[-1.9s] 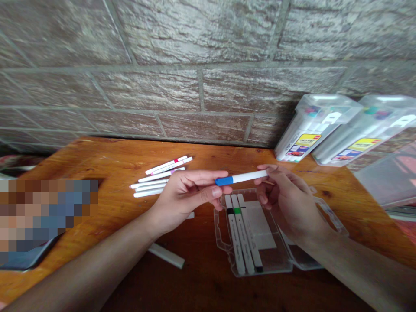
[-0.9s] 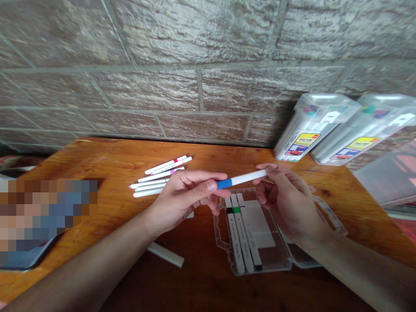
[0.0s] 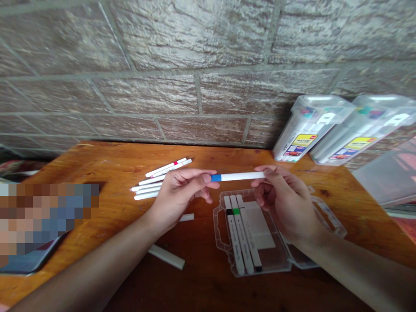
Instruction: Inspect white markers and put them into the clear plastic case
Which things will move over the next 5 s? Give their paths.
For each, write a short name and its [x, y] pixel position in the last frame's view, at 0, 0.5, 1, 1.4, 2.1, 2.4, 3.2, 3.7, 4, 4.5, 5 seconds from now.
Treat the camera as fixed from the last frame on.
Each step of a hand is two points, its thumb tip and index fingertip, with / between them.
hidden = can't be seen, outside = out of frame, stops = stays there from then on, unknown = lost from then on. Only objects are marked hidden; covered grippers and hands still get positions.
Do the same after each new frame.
white marker with blue cap: [239, 177] [234, 180] [233, 184] [237, 198] [239, 203] [238, 202] [230, 193] [224, 189] [220, 188] [217, 190] [217, 190]
left hand: [214, 176]/[217, 174] [219, 182]/[217, 178] [225, 189]/[219, 184] [230, 200]/[227, 199] [230, 201]/[233, 205] [230, 201]/[234, 201] [222, 187]/[221, 190] [215, 180]/[213, 184] [208, 174]/[207, 179] [206, 172]/[204, 178] [206, 171]/[203, 177]
right hand: [262, 166]/[257, 170] [254, 172]/[249, 174] [245, 179]/[244, 182] [230, 201]/[233, 198] [228, 203]/[229, 207] [228, 201]/[227, 204] [233, 198]/[226, 192] [237, 196]/[227, 191] [235, 201]/[225, 190] [233, 210]/[221, 193] [235, 213]/[220, 191]

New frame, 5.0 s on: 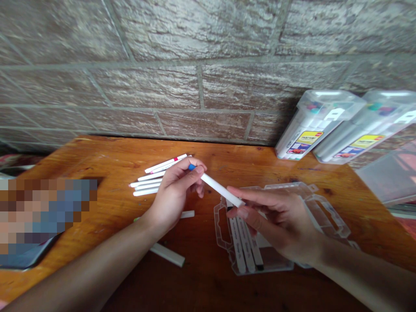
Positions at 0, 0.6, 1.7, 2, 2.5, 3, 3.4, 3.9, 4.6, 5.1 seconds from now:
white marker with blue cap: [218, 187] [218, 187] [218, 186] [219, 185] [220, 182] [223, 177] [229, 174] [233, 177] [236, 179] [235, 180]
left hand: [207, 167]/[204, 173] [207, 167]/[205, 174] [206, 166]/[204, 172] [207, 167]/[205, 173] [207, 165]/[206, 174] [209, 164]/[210, 171] [207, 163]/[218, 169] [208, 174]/[228, 171] [212, 178]/[231, 175] [214, 179]/[229, 176]
right hand: [238, 211]/[222, 188] [239, 209]/[221, 188] [235, 210]/[222, 187] [239, 206]/[226, 186] [238, 200]/[229, 186] [241, 188]/[234, 178] [249, 172]/[244, 175] [255, 167]/[252, 171] [257, 169]/[254, 171] [258, 169]/[254, 172]

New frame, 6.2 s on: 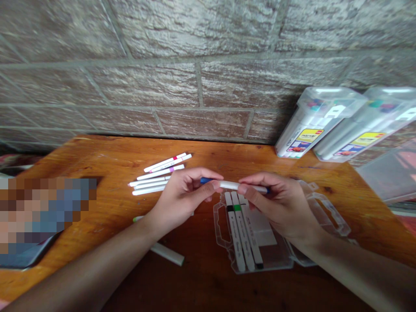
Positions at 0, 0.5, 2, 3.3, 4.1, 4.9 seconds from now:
white marker with blue cap: [234, 185] [239, 197] [227, 184] [221, 180] [223, 178] [239, 176]
left hand: [225, 184]/[226, 181] [232, 197]/[233, 196] [215, 173]/[214, 174] [204, 166]/[207, 167] [209, 164]/[213, 170] [220, 183]/[234, 170]
right hand: [237, 188]/[237, 187] [228, 201]/[236, 200] [235, 192]/[230, 185] [252, 192]/[235, 179] [248, 186]/[239, 176] [260, 166]/[255, 167]

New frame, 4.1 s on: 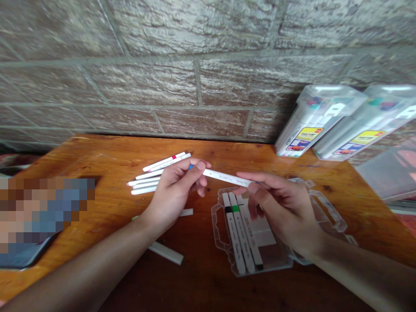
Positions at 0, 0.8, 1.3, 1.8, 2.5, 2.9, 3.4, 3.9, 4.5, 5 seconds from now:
white marker with blue cap: [222, 177] [239, 175] [242, 178] [237, 179] [241, 192] [244, 202] [244, 202] [244, 201] [245, 199] [244, 203]
left hand: [208, 163]/[212, 169] [219, 182]/[234, 169] [225, 186]/[237, 173] [217, 183]/[230, 173] [221, 182]/[230, 179] [225, 194]/[232, 190] [221, 192]/[231, 190] [225, 193]/[233, 192] [222, 194]/[232, 186] [226, 200]/[232, 194]
right hand: [247, 185]/[238, 174] [259, 165]/[255, 166] [258, 166]/[256, 170] [251, 169]/[252, 182] [231, 196]/[234, 199] [231, 207]/[227, 206] [233, 202]/[230, 214] [228, 204]/[226, 208] [230, 201]/[234, 213] [233, 207]/[232, 218]

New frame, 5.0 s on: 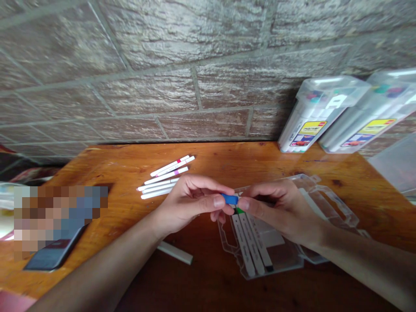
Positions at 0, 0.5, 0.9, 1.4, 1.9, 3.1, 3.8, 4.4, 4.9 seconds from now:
white marker with blue cap: [248, 202] [245, 199] [241, 198] [241, 200] [241, 202] [239, 199] [234, 192] [231, 189] [228, 185]
left hand: [229, 201]/[235, 194] [231, 191]/[226, 191] [237, 196]/[229, 193] [237, 203]/[235, 198] [234, 201]/[234, 201] [234, 200]/[235, 198] [226, 185]/[226, 184] [222, 181]/[222, 180] [217, 179]/[217, 177]
right hand: [236, 207]/[236, 217] [237, 199]/[234, 200] [236, 199]/[234, 201] [230, 206]/[228, 204] [229, 207]/[227, 204] [230, 206]/[224, 201] [233, 196]/[230, 200] [236, 194]/[230, 200] [238, 192]/[230, 185]

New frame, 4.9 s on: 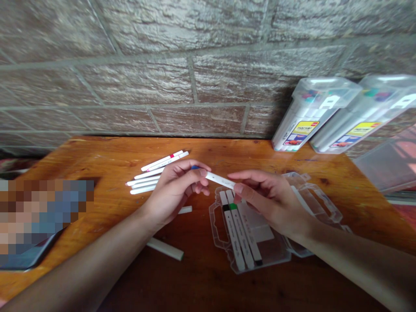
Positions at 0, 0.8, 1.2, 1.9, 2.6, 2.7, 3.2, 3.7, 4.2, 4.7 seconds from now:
white marker with blue cap: [222, 180] [219, 177] [219, 176] [236, 194] [220, 175] [219, 175] [218, 174] [223, 177] [220, 179] [222, 185]
left hand: [211, 175]/[210, 172] [205, 167]/[204, 166] [203, 166]/[203, 165] [229, 197]/[236, 190] [203, 166]/[205, 166] [202, 165]/[204, 164] [200, 165]/[201, 164] [202, 171]/[204, 169] [217, 178]/[219, 171] [221, 183]/[227, 173]
right hand: [231, 188]/[224, 181] [236, 185]/[229, 177] [239, 184]/[231, 177] [224, 199]/[229, 200] [238, 181]/[230, 179] [239, 181]/[231, 176] [242, 185]/[235, 174] [236, 189]/[232, 177] [230, 189]/[227, 183] [226, 194]/[224, 193]

